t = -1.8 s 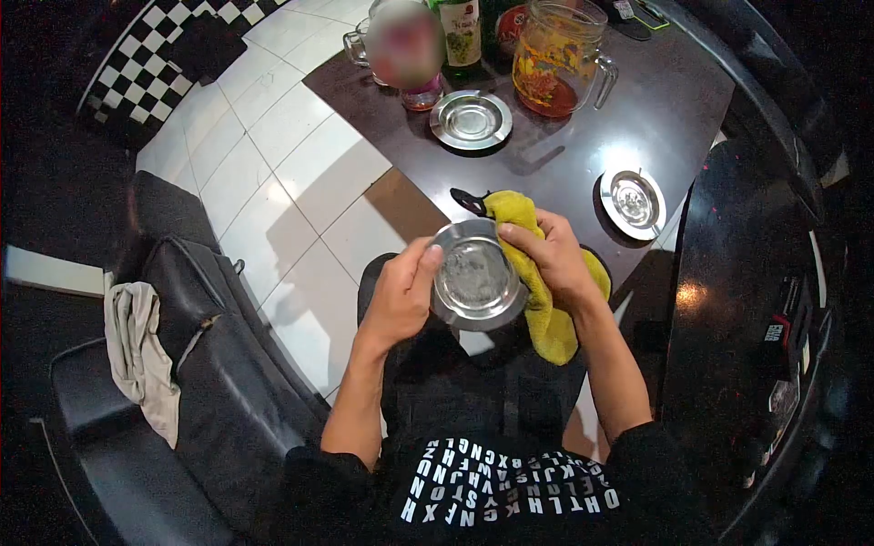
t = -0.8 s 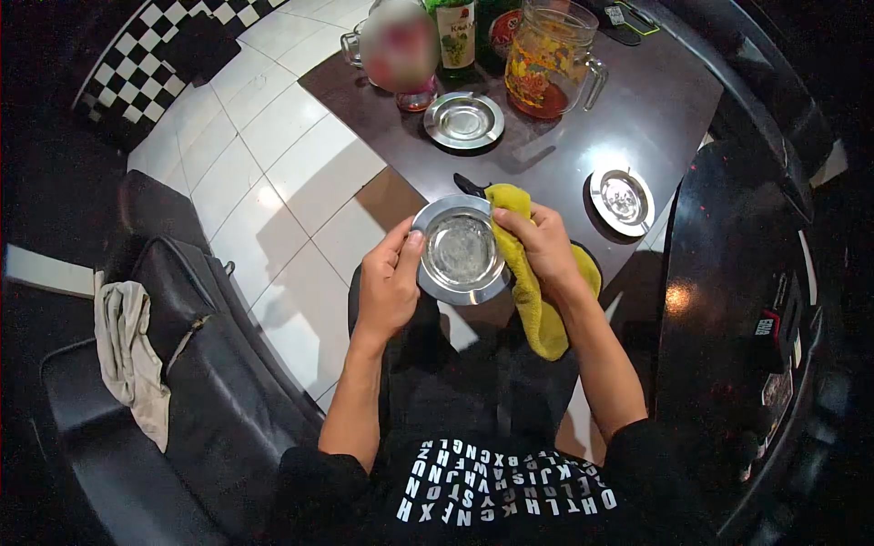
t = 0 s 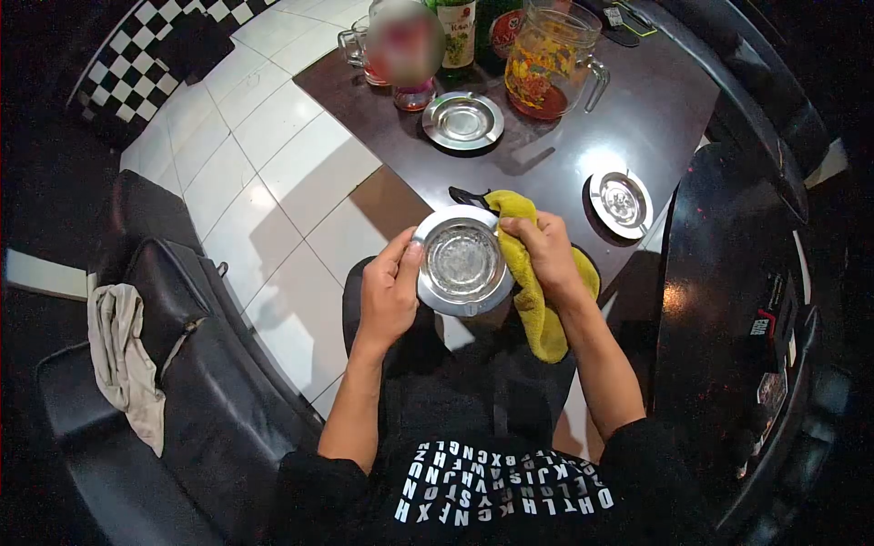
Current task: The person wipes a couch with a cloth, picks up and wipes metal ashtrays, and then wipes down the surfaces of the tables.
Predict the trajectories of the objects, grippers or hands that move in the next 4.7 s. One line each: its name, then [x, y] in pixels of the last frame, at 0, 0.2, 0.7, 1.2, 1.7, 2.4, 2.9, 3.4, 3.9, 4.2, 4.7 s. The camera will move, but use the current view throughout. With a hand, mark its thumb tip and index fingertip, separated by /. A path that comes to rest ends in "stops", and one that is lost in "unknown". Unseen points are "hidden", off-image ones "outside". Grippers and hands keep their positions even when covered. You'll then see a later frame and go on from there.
round metal ashtray: [463, 261] [462, 259] [454, 260] [454, 229] [464, 280] [468, 281] [455, 233] [465, 275] [471, 297] [415, 174] [452, 118]
left hand: [416, 243]/[426, 231] [417, 239]/[424, 227] [413, 209]/[422, 204] [420, 240]/[410, 210] [429, 266]/[434, 226] [437, 267]/[438, 235] [419, 255]/[409, 228] [423, 277]/[426, 243] [437, 280]/[448, 254] [371, 194]/[373, 181] [428, 120]/[425, 111]
right hand: [502, 223]/[497, 229] [499, 219]/[493, 227] [495, 224]/[485, 224] [502, 219]/[495, 218] [489, 234]/[482, 232] [498, 232]/[487, 233] [506, 217]/[497, 222] [493, 229]/[487, 234] [492, 225]/[485, 231] [515, 204]/[504, 209] [508, 211]/[498, 212]

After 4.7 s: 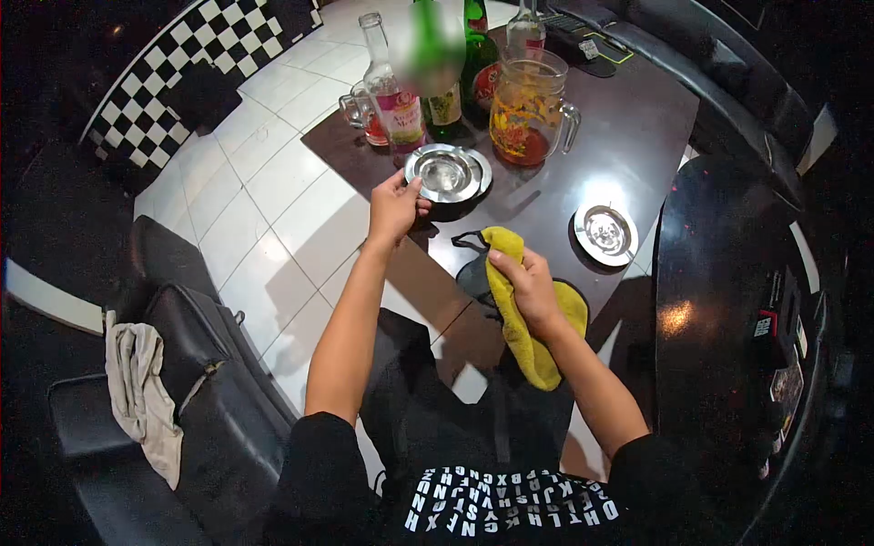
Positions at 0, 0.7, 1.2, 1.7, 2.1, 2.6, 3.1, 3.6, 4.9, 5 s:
round metal ashtray: [444, 173] [456, 175] [461, 181] [454, 173] stops
round metal ashtray: [605, 233] [605, 233] [605, 233] [605, 233] [605, 233] [572, 183] [443, 244] [454, 261] [446, 274] [442, 274]
yellow and gray cleaning cloth: [518, 311] [517, 310] [520, 316] [540, 335] [534, 339] [530, 325] [530, 297] [518, 306] [519, 312] [526, 307]
left hand: [422, 178]/[419, 168] [426, 176]/[418, 171] [441, 172]/[429, 173] [591, 212]/[561, 206] [583, 217]/[562, 208] [547, 168]/[537, 179] [409, 251]/[407, 257] [425, 274]/[425, 282] [412, 287]/[412, 295] [407, 284]/[407, 292]
right hand: [494, 254]/[487, 256] [492, 256]/[486, 262] [490, 258]/[486, 264] [483, 283]/[480, 277] [484, 277]/[479, 266] [488, 268]/[484, 273] [533, 232]/[508, 235] [496, 250]/[490, 246] [503, 251]/[493, 261] [517, 237]/[505, 248]

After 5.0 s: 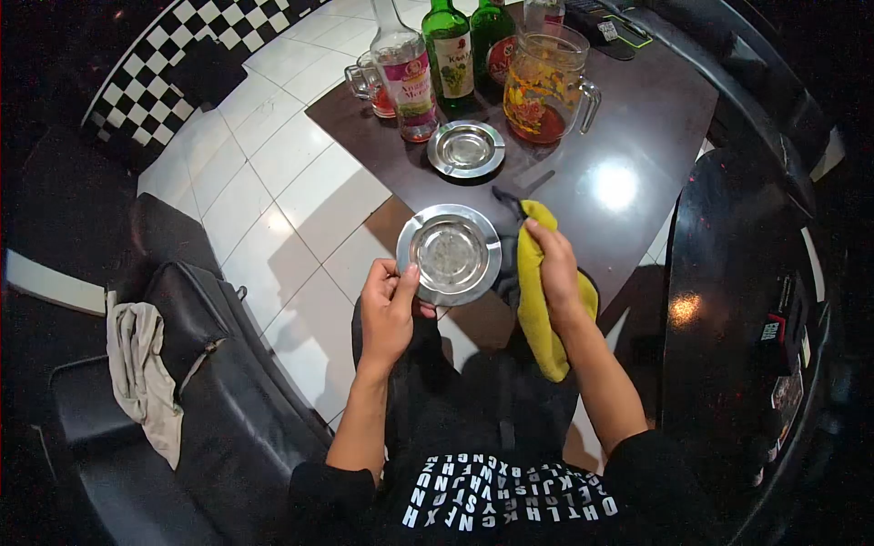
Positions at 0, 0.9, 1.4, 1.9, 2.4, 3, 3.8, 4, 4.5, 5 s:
round metal ashtray: [449, 254] [455, 289] [457, 299] [452, 239] [450, 256] [453, 297] [437, 256] [435, 258] [437, 254] [433, 260]
yellow and gray cleaning cloth: [537, 293] [527, 311] [529, 314] [523, 302] [527, 304] [528, 312] [522, 305] stops
left hand: [412, 264]/[412, 272] [422, 270]/[428, 267] [451, 251]/[460, 244] [418, 258]/[422, 246] [415, 270]/[418, 247] [421, 274]/[439, 254] [404, 269]/[403, 247] [403, 271]/[401, 245] [399, 262]/[406, 244] [397, 259]/[400, 239]
right hand: [531, 219]/[518, 229] [487, 256]/[482, 266] [484, 257]/[478, 270] [495, 239]/[490, 253] [493, 240]/[488, 255] [481, 261]/[475, 273] [485, 261]/[489, 278] [477, 260]/[484, 279] [497, 242]/[493, 264] [486, 247]/[481, 250]

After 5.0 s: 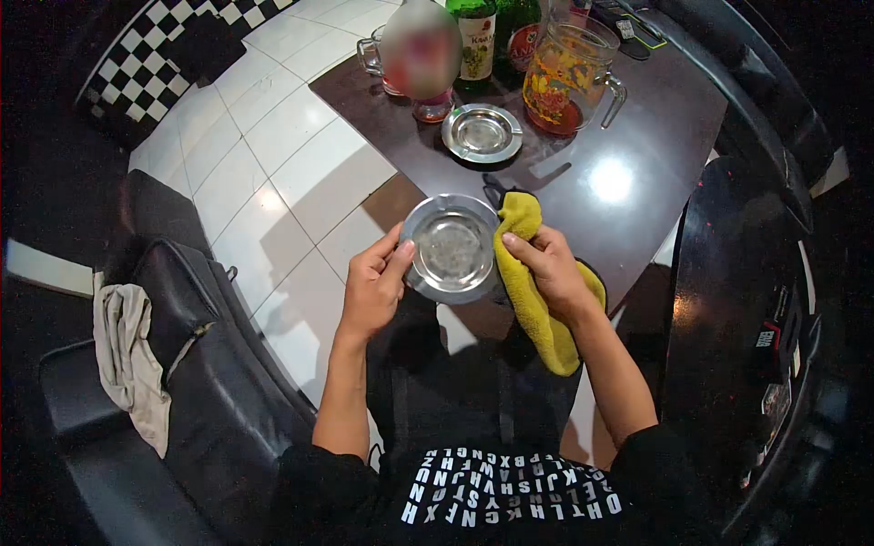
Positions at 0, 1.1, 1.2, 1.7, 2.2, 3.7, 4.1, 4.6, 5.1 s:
round metal ashtray: [452, 248] [451, 308] [452, 307] [465, 298] [460, 266] [461, 257] [458, 265] [456, 268] [438, 180]
left hand: [411, 245]/[413, 224] [425, 270]/[439, 262] [425, 271]/[440, 262] [442, 249]/[448, 233] [421, 259]/[427, 242] [422, 222]/[431, 214] [420, 243]/[425, 224] [414, 240]/[425, 225] [402, 173]/[398, 165]
right hand: [506, 237]/[498, 240] [497, 271]/[483, 264] [496, 270]/[482, 261] [496, 246]/[484, 245] [503, 243]/[495, 243] [508, 240]/[499, 245] [502, 246]/[496, 263] [511, 246]/[499, 255] [517, 243]/[507, 244]

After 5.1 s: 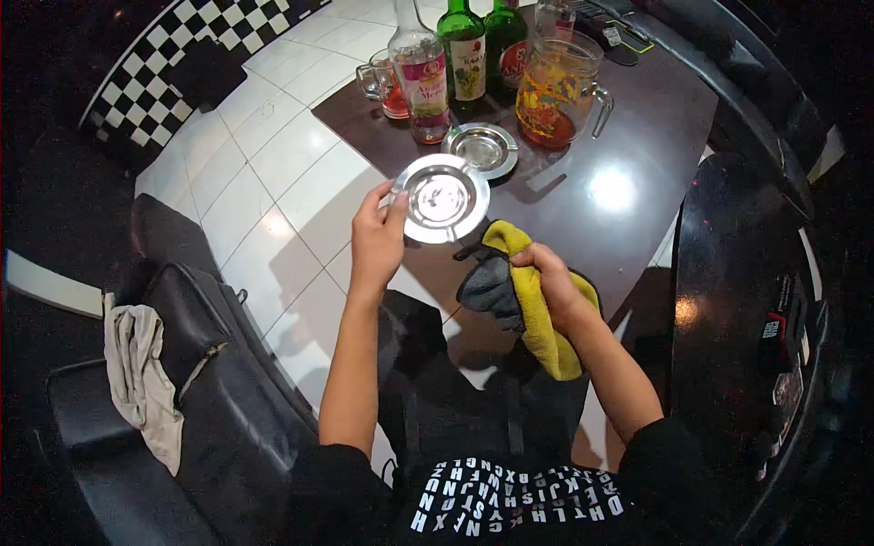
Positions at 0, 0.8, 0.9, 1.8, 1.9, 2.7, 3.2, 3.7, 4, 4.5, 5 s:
round metal ashtray: [440, 198] [477, 152] [477, 152] [486, 152] [494, 156] [503, 158] stops
yellow and gray cleaning cloth: [533, 302] [534, 305] [535, 304] [535, 305] [536, 305] [621, 192] [582, 168] [582, 164] [670, 179] [652, 188] [571, 290]
left hand: [405, 193]/[401, 185] [456, 160]/[434, 150] [456, 163]/[437, 152] [467, 158]/[453, 147] [476, 159]/[461, 149] [459, 169]/[460, 170] [458, 170]/[459, 173] [459, 171]/[460, 174] [461, 169]/[460, 173] [454, 168]/[450, 165] [413, 176]/[396, 189]
right hand: [517, 254]/[508, 255] [519, 253]/[507, 265] [519, 250]/[508, 263] [511, 252]/[507, 267] [512, 252]/[507, 267] [682, 135]/[649, 125] [590, 135]/[588, 142] [593, 150]/[594, 144] [730, 183]/[711, 166] [615, 163]/[632, 144] [538, 357]/[522, 327]

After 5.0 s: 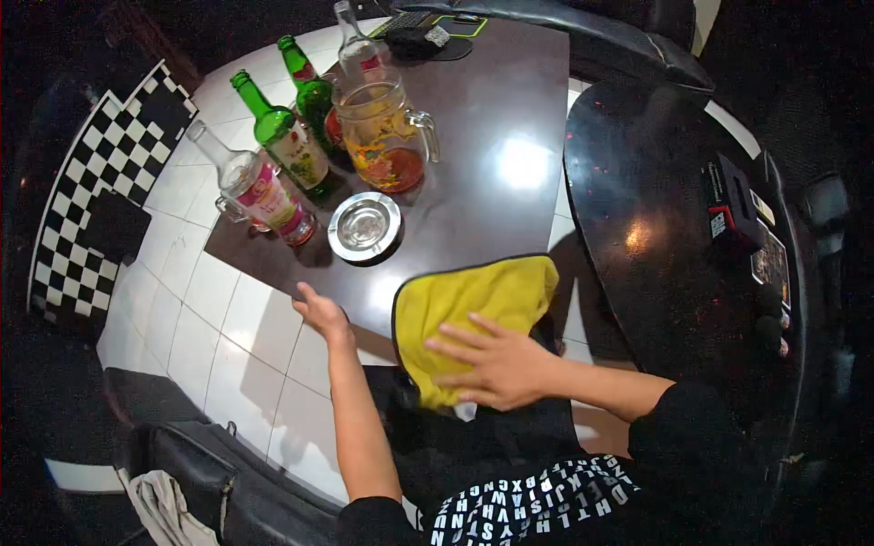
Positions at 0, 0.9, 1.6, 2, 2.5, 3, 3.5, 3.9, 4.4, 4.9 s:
yellow and gray cleaning cloth: [468, 324] [487, 242] [508, 156] [492, 289] [663, 308] [765, 340] [653, 272] [613, 154] [610, 223] [622, 144]
right hand: [463, 398]/[438, 378] [475, 278]/[461, 233] [463, 147]/[481, 120] [493, 326]/[473, 295] [710, 307]/[687, 276] [784, 378]/[775, 351] [624, 279]/[625, 243] [571, 140]/[577, 123] [581, 266]/[568, 244] [596, 141]/[607, 126]

